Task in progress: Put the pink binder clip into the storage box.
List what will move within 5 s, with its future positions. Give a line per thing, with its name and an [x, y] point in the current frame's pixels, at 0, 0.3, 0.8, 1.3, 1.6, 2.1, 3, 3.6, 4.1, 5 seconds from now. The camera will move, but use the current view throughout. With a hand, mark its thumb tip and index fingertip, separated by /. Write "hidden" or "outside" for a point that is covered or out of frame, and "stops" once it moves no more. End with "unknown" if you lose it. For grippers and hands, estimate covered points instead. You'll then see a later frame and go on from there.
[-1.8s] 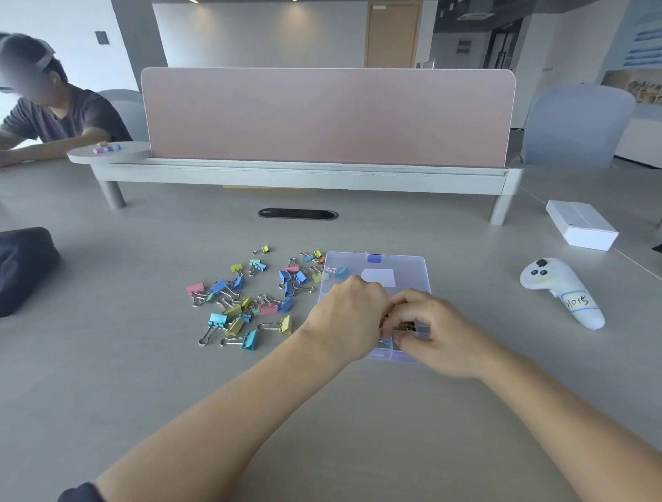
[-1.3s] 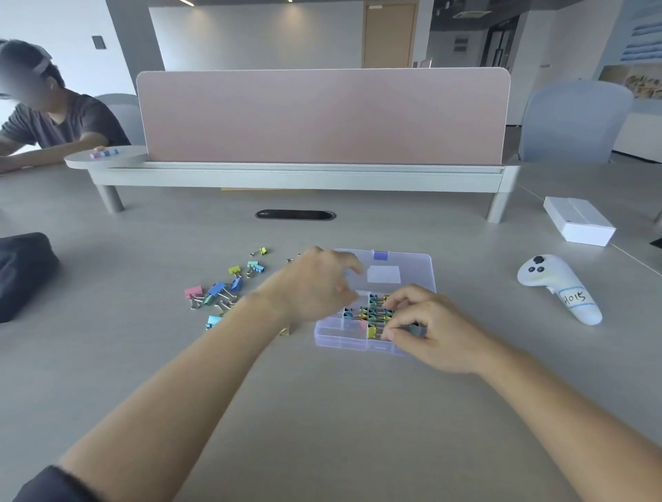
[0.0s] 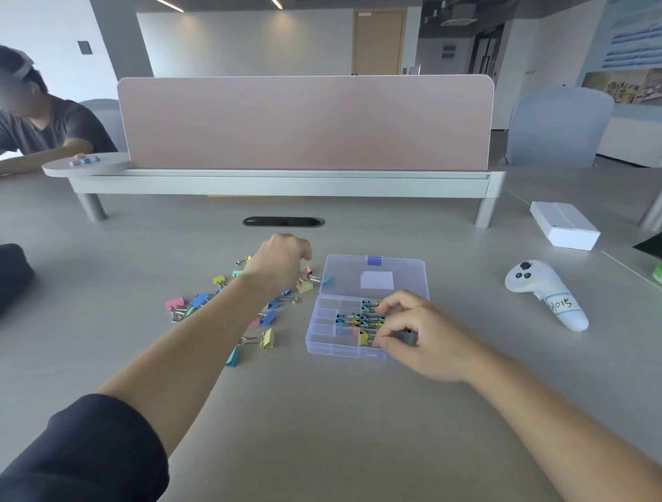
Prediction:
small yellow binder clip: hidden [345, 297] [373, 330] [379, 341] [377, 344] stops
small teal-blue binder clip: [226, 332] [226, 332] [226, 332] [226, 332] [226, 332] [226, 332] [226, 332] [226, 332] [274, 333] [371, 335]
left hand: [285, 261]/[306, 255] [336, 294]/[354, 283] [369, 331]/[385, 297] [362, 333]/[377, 304] [363, 328]/[377, 305] [362, 315]/[375, 301] [374, 320]/[376, 325] [227, 323]/[220, 322] [238, 328]/[227, 325] [360, 330]/[368, 329]
right hand: [379, 340]/[373, 352] [394, 319]/[383, 318] [382, 329]/[379, 327] [388, 338]/[389, 341] [387, 337]/[390, 343] [392, 338]/[381, 345] [395, 341]/[403, 356] [397, 339]/[398, 352] [395, 339]/[392, 349] [406, 331]/[374, 348]

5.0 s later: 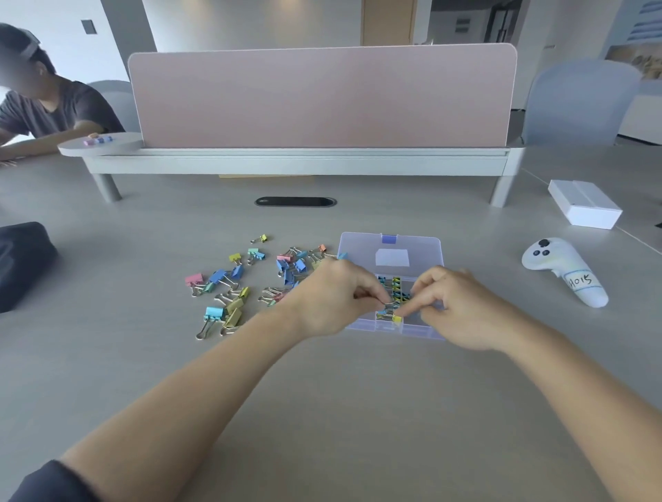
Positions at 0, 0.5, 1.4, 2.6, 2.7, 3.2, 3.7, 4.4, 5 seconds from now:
small teal-blue binder clip: [390, 307] hidden hidden [380, 316] [380, 316] [380, 316] [380, 316] [380, 316] hidden
mint green binder clip: [270, 301] [270, 301] [270, 301] [270, 301] [270, 301] [270, 301] [270, 301] [330, 305] [381, 308]
left hand: [378, 303]/[386, 303] [371, 296]/[386, 300] [370, 311]/[386, 311] [269, 296]/[277, 280] [270, 295]/[276, 279] [262, 290]/[271, 280] [265, 295]/[275, 272] [242, 265]/[251, 271] [377, 306]/[384, 298]
right hand: [423, 305]/[393, 320] [421, 304]/[389, 319] [401, 313]/[390, 328] stops

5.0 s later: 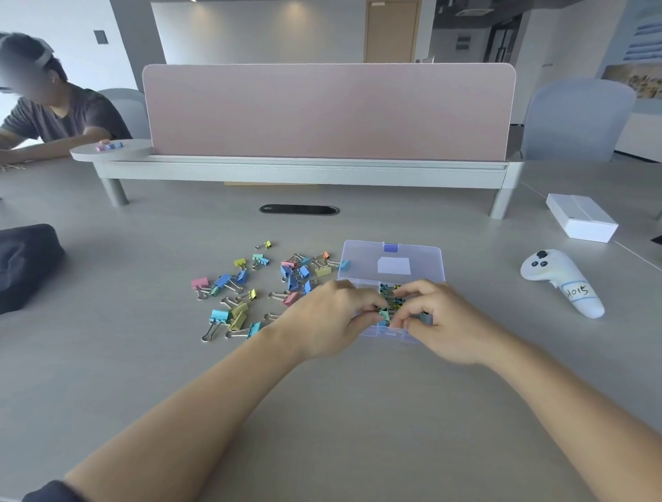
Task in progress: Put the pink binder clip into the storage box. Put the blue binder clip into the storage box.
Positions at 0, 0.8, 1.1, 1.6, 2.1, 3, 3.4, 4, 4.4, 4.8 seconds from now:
mint green binder clip: [384, 314] [392, 322] [399, 327] [400, 327] [399, 333] [399, 332] [398, 331] hidden hidden hidden
left hand: [379, 312]/[387, 304] [384, 315]/[392, 297] [379, 318]/[389, 300] [372, 327]/[384, 319] [371, 330]/[383, 320] [371, 328]/[386, 317] [372, 327]/[381, 306] [371, 326]/[374, 306] [370, 327]/[371, 320] [369, 327]/[372, 322]
right hand: [399, 321]/[386, 334] [395, 316]/[393, 319] [403, 319]/[390, 322] [415, 316]/[393, 322] [425, 314]/[397, 328] [417, 315]/[391, 323] [415, 309]/[397, 304] [406, 316]/[391, 305] [417, 334]/[402, 317] [416, 339]/[399, 323]

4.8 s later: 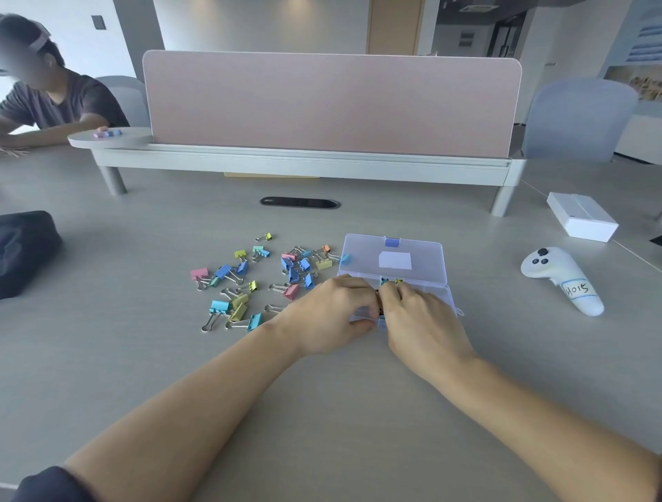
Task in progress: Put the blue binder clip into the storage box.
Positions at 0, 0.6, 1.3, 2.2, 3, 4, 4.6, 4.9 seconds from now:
translucent purple storage box: [392, 285] [390, 284] [375, 275] [375, 272] [377, 277] [377, 277] [394, 281] [402, 284]
light blue binder clip: [306, 253] hidden hidden hidden [342, 277] [338, 285] [358, 293] [364, 297]
left hand: [369, 320]/[373, 315] [309, 250]/[300, 267] [287, 261]/[283, 273] [315, 244]/[318, 225] [329, 274]/[331, 268] [321, 277]/[329, 276] [347, 283]/[348, 271] [322, 251]/[321, 247]
right hand: [416, 333]/[400, 317] [393, 316]/[382, 312] [368, 319]/[352, 282] [369, 289]/[361, 266] [348, 276]/[346, 280] [341, 279]/[338, 283] [367, 289]/[348, 288] [377, 292]/[356, 290]

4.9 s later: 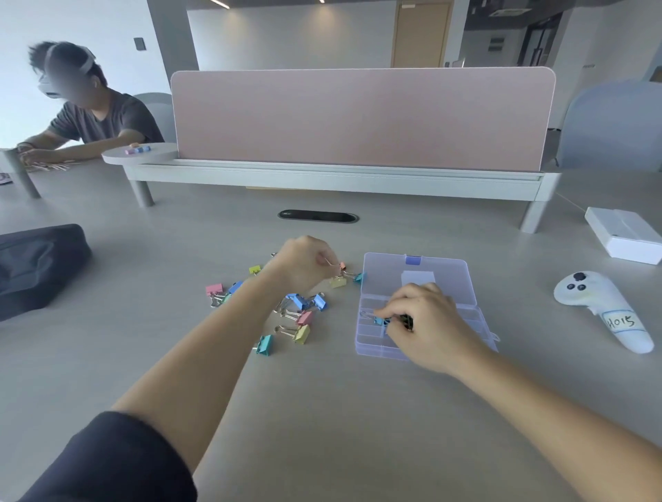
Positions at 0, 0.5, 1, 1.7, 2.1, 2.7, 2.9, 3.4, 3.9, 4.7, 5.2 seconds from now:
salmon pink binder clip: [342, 266] [345, 266] [359, 261] [377, 314] [373, 314] [369, 315] [367, 316] stops
small yellow binder clip: [285, 251] [285, 251] [285, 251] [285, 251] [285, 251] [285, 251] [285, 251] hidden hidden [362, 293] [368, 302]
left hand: [336, 270]/[335, 266] [339, 261]/[347, 269] [353, 265]/[360, 266] [367, 317]/[365, 313] [369, 302]/[369, 304] [357, 295]/[353, 298] [362, 302]/[358, 306] [318, 263]/[321, 268] [277, 249]/[288, 255] [360, 294]/[370, 273] [364, 302]/[389, 258]
right hand: [392, 316]/[371, 313] [392, 316]/[371, 311] [392, 316]/[373, 311] [393, 316]/[373, 311] [393, 316]/[373, 312] [383, 324]/[374, 331] [382, 322]/[373, 331] [383, 322]/[377, 331] [383, 323]/[373, 328] [381, 323]/[373, 330] [384, 299]/[380, 295]

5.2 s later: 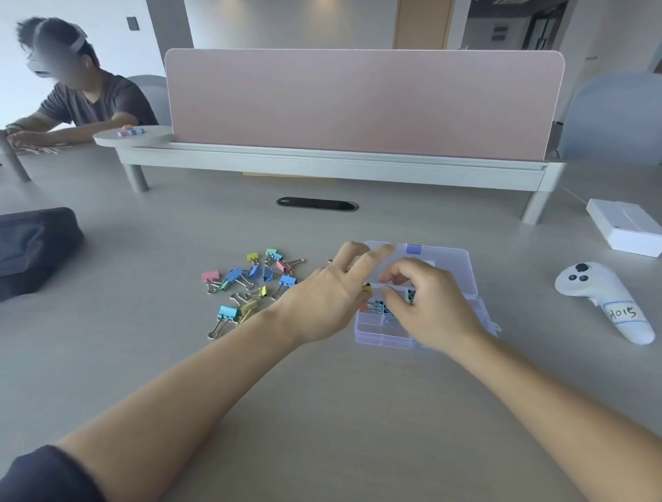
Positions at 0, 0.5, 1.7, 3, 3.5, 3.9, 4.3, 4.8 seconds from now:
small yellow binder clip: [368, 290] [371, 298] [378, 310] stops
small teal binder clip: [224, 285] [224, 285] [224, 285] hidden hidden hidden [376, 300] [378, 303]
left hand: [364, 290]/[391, 245] [360, 293]/[384, 242] [374, 301]/[387, 250] [221, 281]/[230, 277] [231, 284]/[232, 282] [291, 266]/[299, 261] [359, 298]/[357, 291] [359, 297]/[364, 297]
right hand: [385, 287]/[380, 283] [376, 294]/[367, 290] [393, 310]/[377, 315] [390, 311]/[380, 319] [390, 311]/[376, 315] [390, 311]/[378, 316] [388, 309]/[374, 314] [388, 309]/[386, 324]

